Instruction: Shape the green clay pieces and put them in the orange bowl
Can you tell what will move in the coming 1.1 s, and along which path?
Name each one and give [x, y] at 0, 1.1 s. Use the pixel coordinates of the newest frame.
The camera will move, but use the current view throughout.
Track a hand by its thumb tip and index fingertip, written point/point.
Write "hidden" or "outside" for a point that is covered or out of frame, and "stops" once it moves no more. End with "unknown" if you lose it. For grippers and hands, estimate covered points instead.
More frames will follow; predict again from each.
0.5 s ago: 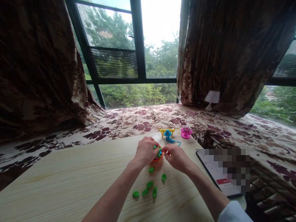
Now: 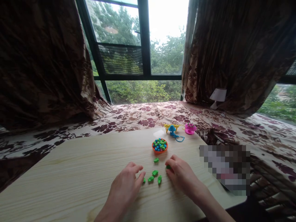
left hand: [143, 167]/[145, 167] [108, 205]/[115, 189]
right hand: [169, 171]/[167, 173] [132, 203]/[126, 203]

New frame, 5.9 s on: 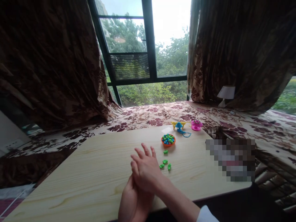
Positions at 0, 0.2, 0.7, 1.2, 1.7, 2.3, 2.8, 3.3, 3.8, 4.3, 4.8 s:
green clay piece: hidden [149, 177] [160, 170] hidden hidden hidden hidden hidden hidden hidden hidden
green clay piece: [162, 166] [162, 166] [162, 166] [162, 166] [162, 166] [162, 166] [162, 166] [150, 166] [152, 168] [151, 175] [147, 180]
green clay piece: [166, 152] [166, 152] [166, 152] [166, 152] [166, 152] [166, 152] [165, 153] [164, 154] [155, 167] [155, 169] [152, 168]
left hand: [140, 168]/[146, 155] [142, 167]/[146, 159] [159, 160]/[162, 152] [162, 134]/[161, 133] [167, 131]/[165, 129] [166, 131]/[165, 129] [160, 161]/[160, 158] [152, 166]/[152, 162] [152, 171]/[152, 162] [149, 171]/[152, 166] [145, 171]/[149, 175]
right hand: [132, 167]/[129, 161] [144, 154]/[141, 163] [163, 163]/[158, 164] [176, 134]/[174, 132] [177, 135]/[172, 134] [177, 134]/[172, 134] [169, 153]/[167, 154] [166, 155]/[163, 156] [155, 166]/[152, 168] [152, 171]/[149, 172] [149, 170]/[147, 175]

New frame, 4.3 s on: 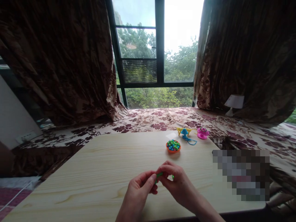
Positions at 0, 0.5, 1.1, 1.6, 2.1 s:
green clay piece: [156, 181] [151, 185] [146, 176] [146, 170] [147, 171]
left hand: [156, 176]/[159, 172] [152, 177]/[156, 181] [144, 175]/[146, 172] [147, 173]/[146, 168] [146, 174]/[144, 167]
right hand: [160, 177]/[156, 178] [157, 176]/[155, 181] [162, 164]/[157, 162] [156, 167]/[149, 167] [152, 166]/[150, 167]

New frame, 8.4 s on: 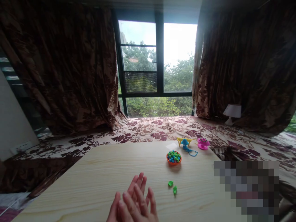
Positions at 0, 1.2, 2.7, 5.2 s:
left hand: [118, 194]/[132, 177] [133, 187]/[150, 172] unknown
right hand: [120, 219]/[119, 198] [138, 192]/[135, 178] [148, 182]/[146, 193] [124, 208]/[129, 180]

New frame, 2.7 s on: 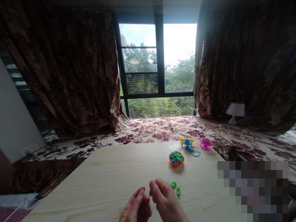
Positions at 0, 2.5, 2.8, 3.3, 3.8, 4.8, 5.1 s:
right hand: [152, 183]/[150, 194] [128, 209]/[133, 181] [134, 197]/[136, 173] [142, 184]/[141, 166] [134, 199]/[134, 176] [129, 212]/[129, 188] [137, 192]/[134, 179]

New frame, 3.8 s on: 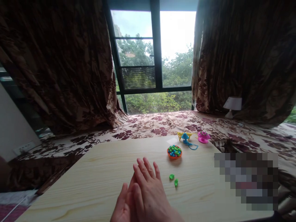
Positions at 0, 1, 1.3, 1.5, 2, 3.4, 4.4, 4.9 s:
green clay piece: hidden hidden hidden [157, 193] [179, 171] hidden hidden hidden
green clay piece: hidden hidden hidden hidden [181, 153] hidden hidden [191, 170]
left hand: [124, 184]/[136, 167] [127, 181]/[139, 165] [136, 178]/[147, 165] [156, 172]/[165, 167] [180, 173]/[179, 159] [173, 147]/[172, 149] [167, 158]/[168, 156] [170, 173]/[178, 165]
right hand: [131, 193]/[131, 170] [126, 205]/[126, 182] [134, 186]/[131, 174] [153, 168]/[151, 177] [181, 143]/[176, 155] [197, 159]/[191, 154] [183, 148]/[177, 143] [190, 162]/[187, 157]

